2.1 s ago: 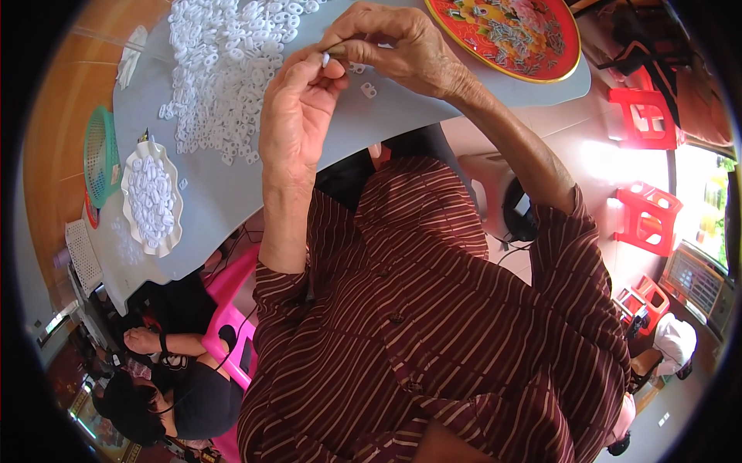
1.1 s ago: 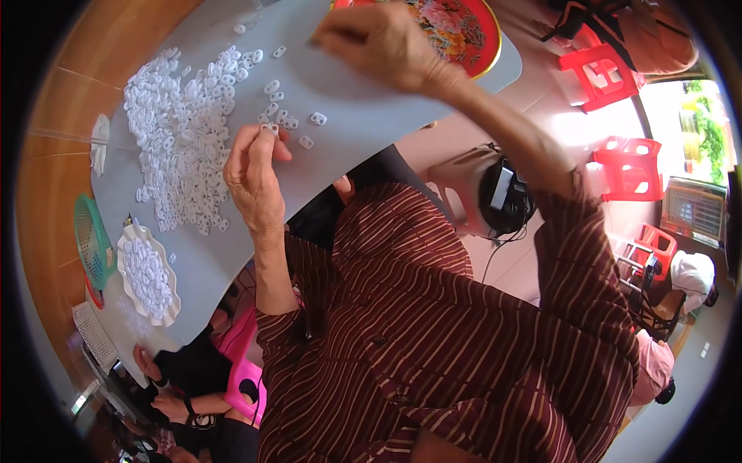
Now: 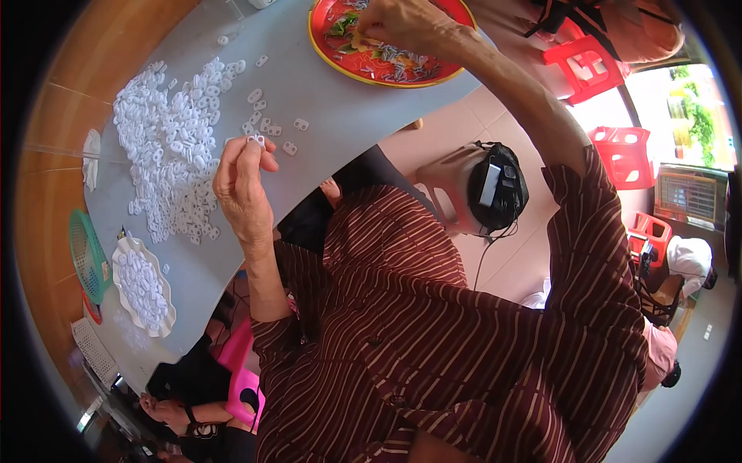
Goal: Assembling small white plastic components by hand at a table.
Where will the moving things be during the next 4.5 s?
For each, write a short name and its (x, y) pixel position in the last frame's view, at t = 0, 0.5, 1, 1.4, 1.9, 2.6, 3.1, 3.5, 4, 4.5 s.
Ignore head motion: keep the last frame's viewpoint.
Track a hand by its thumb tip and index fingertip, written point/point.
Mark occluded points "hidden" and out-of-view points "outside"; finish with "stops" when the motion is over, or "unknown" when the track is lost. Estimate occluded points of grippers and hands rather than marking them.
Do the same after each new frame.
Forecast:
flat white plastic piece with holes: (256, 140) (250, 147) (262, 138) (267, 134) (269, 134) (268, 137) (270, 134) stops
left hand: (250, 143)/(263, 148) (246, 150)/(258, 152) (262, 140)/(271, 144) (265, 136)/(272, 141) (268, 136)/(274, 142) (268, 137)/(273, 144) (269, 136)/(274, 145) (271, 134)/(272, 141) (271, 134)/(274, 139) (265, 134)/(277, 134)
right hand: (370, 27)/(374, 28) (330, 40)/(333, 37) (272, 118)/(263, 115) (275, 121)/(262, 113) (271, 121)/(265, 115) (264, 124)/(266, 124) (270, 125)/(268, 123) stops

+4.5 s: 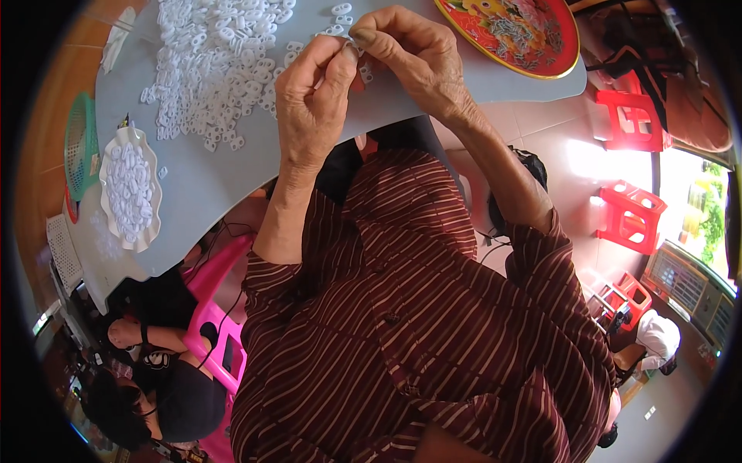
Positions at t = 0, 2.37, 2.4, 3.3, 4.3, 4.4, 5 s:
flat white plastic piece with holes: (352, 45) hidden hidden (364, 32) (363, 43) stops
rounded white plastic cap: hidden (372, 19) (373, 19) (368, 16) (368, 33) stops
left hand: (351, 48)/(359, 55) (362, 9)/(359, 29) (363, 10)/(359, 29) (356, 10)/(355, 23) (353, 23)/(348, 30) stops
right hand: (363, 34)/(355, 36) (376, 31)/(376, 11) (377, 30)/(377, 11) (380, 28)/(379, 8) (357, 52)/(370, 34) stops

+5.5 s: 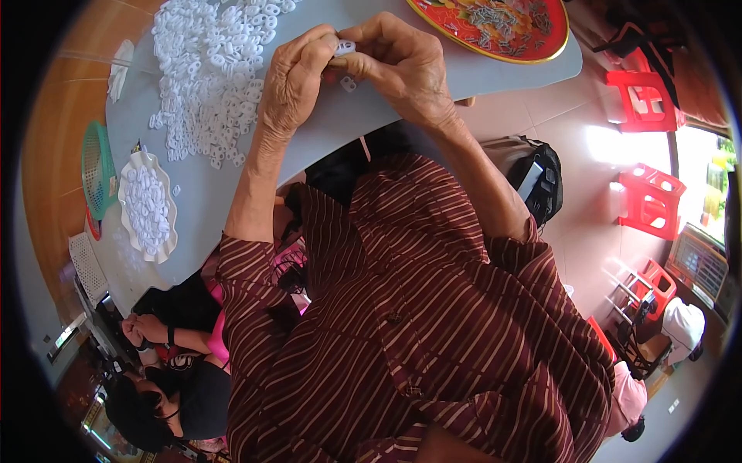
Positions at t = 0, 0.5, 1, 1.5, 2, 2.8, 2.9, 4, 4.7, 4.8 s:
flat white plastic piece with holes: hidden outside outside outside hidden hidden hidden (276, 58) (296, 69) (289, 80)
left hand: (328, 36)/(328, 54) (326, 50)/(326, 58) (340, 49)/(339, 54) (335, 50)/(345, 59) (291, 67)/(303, 70) (277, 77)/(291, 78) (279, 76)/(293, 77) (281, 59)/(286, 57) (286, 71)/(303, 77) (280, 77)/(298, 84)
right hand: (338, 57)/(345, 46) (344, 50)/(338, 46) (356, 43)/(352, 40) unknown

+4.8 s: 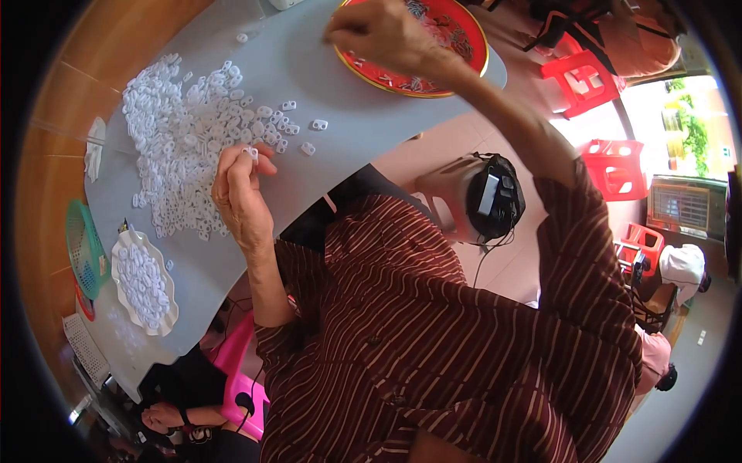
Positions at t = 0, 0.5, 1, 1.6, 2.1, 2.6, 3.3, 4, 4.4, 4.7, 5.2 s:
left hand: (242, 152)/(258, 156) (250, 151)/(264, 155) (253, 148)/(269, 157) (258, 147)/(272, 156) (259, 142)/(273, 145) (258, 143)/(268, 143) (262, 146)/(268, 149) (260, 146)/(271, 148) (258, 147)/(270, 148) (258, 147)/(269, 151) (266, 147)/(269, 151)
right hand: (337, 36)/(333, 33) (402, 24)/(409, 16) (406, 25)/(418, 18) (330, 56)/(332, 64) (268, 125)/(258, 112) (263, 129)/(256, 114) (252, 135)/(261, 132) (255, 132)/(260, 136) (255, 133)/(262, 138) (258, 130)/(265, 138) (263, 131)/(269, 139)

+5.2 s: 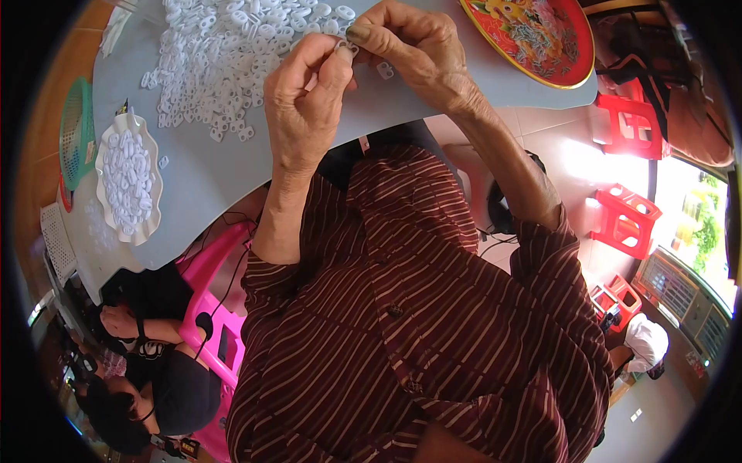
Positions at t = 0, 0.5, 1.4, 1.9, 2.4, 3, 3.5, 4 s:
rounded white plastic cap: hidden hidden hidden hidden hidden (346, 1) (376, 20) (380, 10)
left hand: (347, 52)/(346, 58) (350, 52)/(354, 58) (344, 46)/(347, 48) (338, 40)/(342, 39) (329, 15)/outside outside (359, 17)/(370, 12) (363, 2)/outside
right hand: (354, 31)/(351, 45) (359, 33)/(354, 41) (353, 25)/(347, 38) (381, 18)/(375, 26) (419, 24)/(410, 24) (402, 18)/(388, 18) (403, 19)/(390, 13) (396, 24)/(392, 5)

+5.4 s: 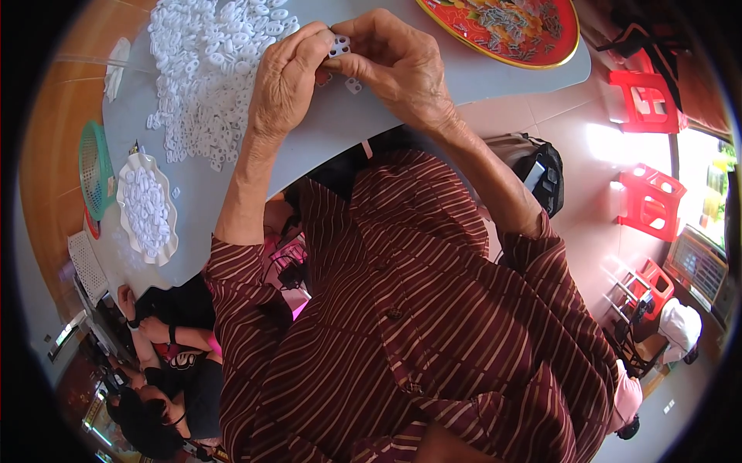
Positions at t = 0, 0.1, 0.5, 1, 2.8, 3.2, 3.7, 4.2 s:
flat white plastic piece with holes: (339, 51) (338, 52) (347, 42) (347, 44) (339, 48) (349, 52) (346, 51) (361, 31)
rounded white plastic cap: (341, 41) (340, 43) (344, 31) (344, 32) (340, 39) (350, 46) (347, 45) (360, 26)
left hand: (325, 32)/(329, 43) (324, 33)/(329, 43) (328, 27)/(329, 43) (329, 28)/(333, 40) (322, 31)/(327, 48) (333, 38)/(336, 43) (331, 34)/(333, 56) (352, 36)/(352, 50)
right hand: (334, 61)/(339, 37) (333, 62)/(340, 39) (343, 52)/(341, 30) (345, 52)/(342, 26) (340, 58)/(346, 29) (344, 66)/(353, 45) (346, 68)/(352, 45) (371, 34)/(363, 29)

